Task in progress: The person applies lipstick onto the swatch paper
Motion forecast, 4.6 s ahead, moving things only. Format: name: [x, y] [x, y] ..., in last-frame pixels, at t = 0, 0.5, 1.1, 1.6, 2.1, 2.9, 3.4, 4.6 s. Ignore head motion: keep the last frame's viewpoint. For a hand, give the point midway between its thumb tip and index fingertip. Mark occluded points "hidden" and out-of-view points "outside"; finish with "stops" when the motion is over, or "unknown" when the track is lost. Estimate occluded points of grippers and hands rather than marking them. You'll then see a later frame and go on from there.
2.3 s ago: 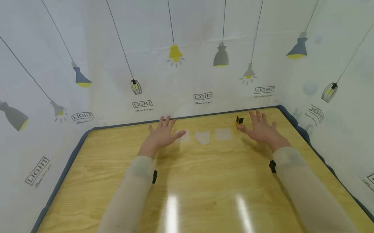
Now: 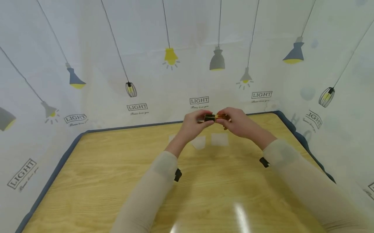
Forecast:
gold lipstick tube with red tip: [221, 117] [216, 128] [219, 125] [218, 123] [211, 129] [208, 132] [207, 131] [198, 132]
black lipstick cap with gold trim: [209, 117] [203, 128] [158, 118] [155, 125] [153, 131] [155, 135] stops
left hand: [213, 117] [205, 128] [163, 118] [160, 124] [157, 130] [158, 134] [162, 126] [202, 124]
right hand: [215, 119] [210, 130] [221, 128] [218, 126] [212, 131] [208, 135] [207, 133] [198, 132]

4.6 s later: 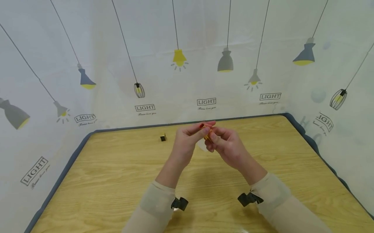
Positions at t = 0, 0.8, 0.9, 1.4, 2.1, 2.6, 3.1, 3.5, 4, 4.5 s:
gold lipstick tube with red tip: [207, 134] [207, 134] [207, 134] [209, 134] [209, 132] [210, 134] [216, 128] [225, 120] [233, 120] [232, 129]
left hand: [211, 126] [211, 125] [212, 126] [212, 127] [211, 127] [212, 129] [213, 128] [211, 129] [213, 136] [220, 138]
right hand: [207, 133] [206, 135] [207, 135] [207, 134] [206, 137] [209, 134] [217, 130] [227, 120] [233, 119] [228, 126]

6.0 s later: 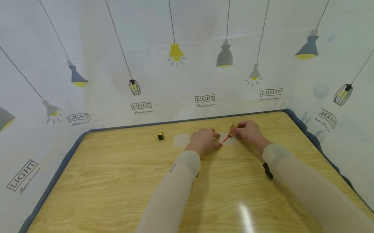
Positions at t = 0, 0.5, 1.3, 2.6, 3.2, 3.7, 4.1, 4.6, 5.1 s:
gold lipstick tube with red tip: [232, 131] [229, 132] [225, 135] [206, 136] [203, 138] [201, 139] [208, 132] [203, 136] [207, 134]
left hand: [220, 138] [220, 138] [219, 138] [201, 138] stops
right hand: [232, 127] [228, 129] [225, 131] [206, 132] [203, 136] [202, 136] [208, 129] [203, 134] [206, 132]

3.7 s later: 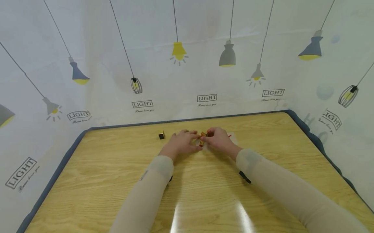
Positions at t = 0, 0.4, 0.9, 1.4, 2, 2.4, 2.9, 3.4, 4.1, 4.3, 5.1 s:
gold lipstick tube with red tip: [203, 138] [210, 132] [205, 136] [209, 134] [205, 137] [210, 129] [203, 138] [213, 132] [212, 122] [206, 122] [192, 130]
right hand: [203, 135] [210, 129] [205, 134] [208, 132] [205, 134] [209, 126] [203, 135] [213, 128] [211, 121] [205, 121] [191, 128]

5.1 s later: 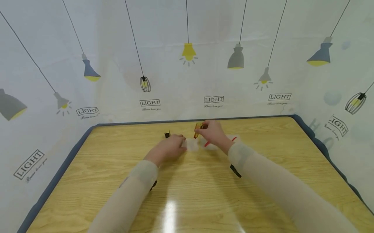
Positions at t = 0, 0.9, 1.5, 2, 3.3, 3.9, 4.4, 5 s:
gold lipstick tube with red tip: [198, 130] [188, 138] [187, 139] [198, 134] [199, 133] [188, 139] [188, 139] [200, 132]
right hand: [197, 128] [189, 135] [188, 136] [196, 132] [198, 131] [188, 137] [189, 137] [200, 129]

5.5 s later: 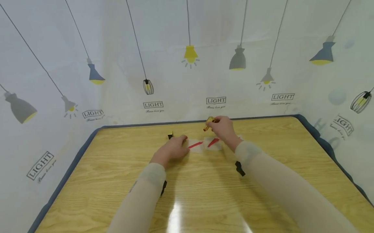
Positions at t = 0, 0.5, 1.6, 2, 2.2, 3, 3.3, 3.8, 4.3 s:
gold lipstick tube with red tip: [209, 124] [218, 121] [242, 130] [239, 130] [233, 130] [220, 135] [221, 138] [223, 139] [223, 142]
left hand: [189, 140] [186, 135] [171, 131] [180, 127] [200, 125] [222, 129] [222, 131] [224, 132] [225, 133]
right hand: [208, 122] [218, 117] [243, 126] [240, 126] [235, 127] [220, 135] [220, 138] [220, 141] [222, 140]

